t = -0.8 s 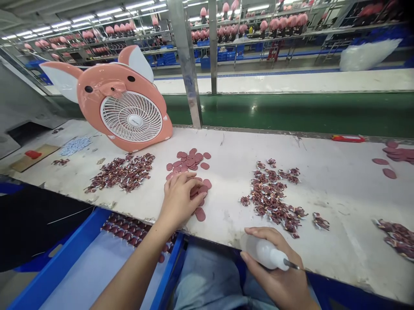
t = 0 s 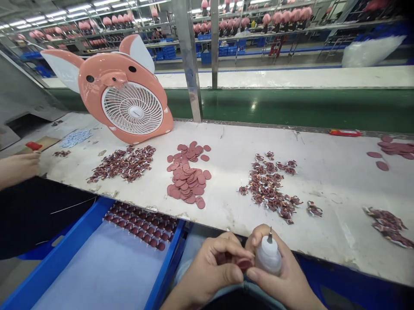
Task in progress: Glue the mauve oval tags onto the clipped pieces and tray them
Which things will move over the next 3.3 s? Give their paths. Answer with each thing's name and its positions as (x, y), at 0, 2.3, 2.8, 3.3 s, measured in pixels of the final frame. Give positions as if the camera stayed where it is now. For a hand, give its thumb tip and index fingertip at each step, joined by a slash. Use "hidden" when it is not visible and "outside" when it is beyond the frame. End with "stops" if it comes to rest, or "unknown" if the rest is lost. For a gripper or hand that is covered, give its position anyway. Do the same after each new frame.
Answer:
translucent glue bottle with needle tip: (268, 256) (330, 296) (324, 293) (333, 299)
mauve oval tag: (244, 263) (234, 256) stops
left hand: (246, 278)/(251, 259) (231, 264)/(238, 246) (229, 265)/(236, 247) (228, 267)/(234, 248)
right hand: (252, 267)/(255, 247) outside/(301, 259) (321, 308)/(297, 260) outside/(303, 260)

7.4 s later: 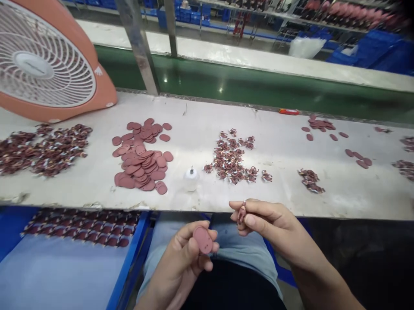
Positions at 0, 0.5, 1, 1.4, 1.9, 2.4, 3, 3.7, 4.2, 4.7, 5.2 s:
mauve oval tag: (203, 240) (201, 257) (203, 260) (202, 255) (204, 252) (203, 251) (203, 251) (202, 266) (199, 259) (199, 245) (186, 244)
small brown and white figurine piece: (242, 215) (206, 252) (202, 264) (198, 261) (201, 255) (198, 256) (193, 260) (191, 293) (184, 284) (186, 258) (174, 252)
left hand: (199, 234)/(205, 224) (195, 252)/(207, 260) (197, 253)/(209, 260) (194, 247)/(207, 258) (200, 244)/(210, 254) (199, 241)/(208, 249) (200, 242)/(210, 247) (200, 271)/(209, 255) (196, 266)/(208, 255) (194, 243)/(207, 246) (173, 234)/(191, 242)
right hand: (241, 218)/(233, 217) (219, 257)/(206, 253) (220, 266)/(214, 276) (215, 260)/(206, 270) (217, 257)/(209, 268) (215, 258)/(218, 272) (213, 256)/(221, 271) (218, 283)/(225, 297) unknown

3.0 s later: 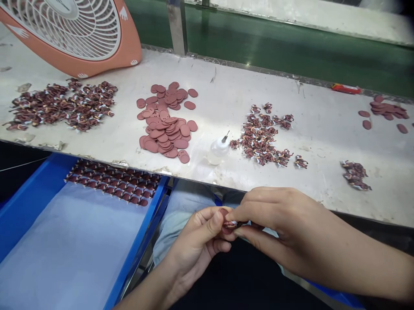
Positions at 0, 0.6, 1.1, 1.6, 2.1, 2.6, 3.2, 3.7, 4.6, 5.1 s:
mauve oval tag: (226, 220) (229, 232) (222, 224) (220, 214) (207, 211) (200, 212) (180, 196) (120, 212) hidden hidden
small brown and white figurine piece: (231, 225) (243, 259) (232, 249) (226, 222) (211, 212) (208, 214) (168, 210) (112, 220) hidden hidden
left hand: (224, 211)/(232, 218) (231, 237)/(237, 225) (226, 232)/(233, 224) (220, 210)/(231, 217) (197, 198)/(214, 210) (192, 197)/(217, 206) (190, 206)/(185, 209) (128, 209)/(128, 208) (144, 210)/(142, 212) (146, 209)/(142, 211)
right hand: (240, 226)/(250, 241) (254, 253)/(257, 266) unknown

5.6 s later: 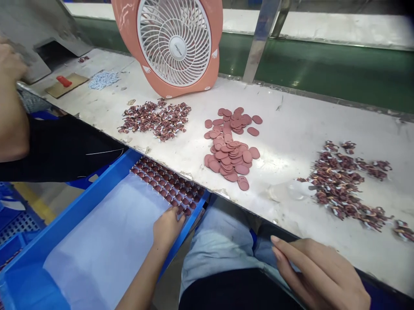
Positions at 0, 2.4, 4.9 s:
translucent glue bottle with needle tip: (289, 191) outside outside
mauve oval tag: hidden (279, 251) (289, 261)
left hand: (182, 213)/(181, 214) (275, 254)/(279, 232) (289, 269)/(287, 242)

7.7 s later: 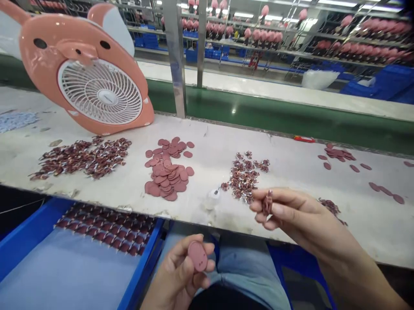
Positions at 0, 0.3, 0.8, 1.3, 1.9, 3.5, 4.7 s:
mauve oval tag: (197, 256) (206, 279) (206, 289) (207, 286) (207, 279) (194, 271) (194, 259)
small brown and white figurine piece: (267, 204) (229, 271) (216, 282) (216, 285) (212, 281) (203, 290) (199, 264)
left hand: (196, 259)/(200, 241) (199, 276)/(210, 256) (200, 284)/(212, 267) (201, 283)/(213, 266) (200, 274)/(212, 259) (194, 279)/(199, 257) (195, 257)/(196, 249)
right hand: (269, 207)/(255, 194) (235, 277)/(217, 268) (225, 290)/(214, 288) (225, 293)/(214, 291) (223, 288)/(211, 289) (212, 285)/(202, 284) (209, 261)/(199, 267)

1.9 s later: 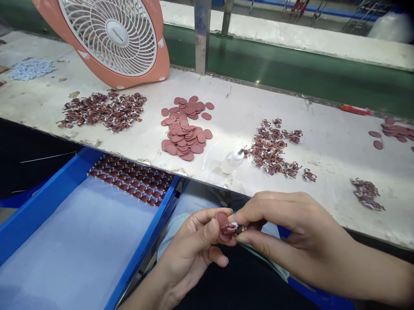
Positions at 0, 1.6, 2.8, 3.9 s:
mauve oval tag: (223, 226) (213, 217) (210, 209) (193, 209)
small brown and white figurine piece: (232, 228) (223, 233) (216, 213) (200, 210)
left hand: (218, 221)/(228, 212) (214, 223)/(218, 207) (213, 207)/(212, 202) (187, 201)/(206, 199)
right hand: (242, 235)/(232, 234) (233, 231)/(222, 228) (228, 212)/(218, 215) (203, 213)/(192, 208)

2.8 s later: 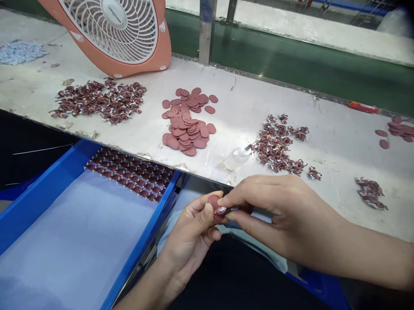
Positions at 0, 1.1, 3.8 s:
mauve oval tag: (215, 207) (197, 206) (75, 175)
small brown and white figurine piece: (222, 211) (204, 207) (69, 178)
left hand: (218, 205)/(217, 199) (191, 197)/(211, 196) (77, 176)/(72, 176)
right hand: (234, 210)/(224, 213) (208, 211)/(196, 205) unknown

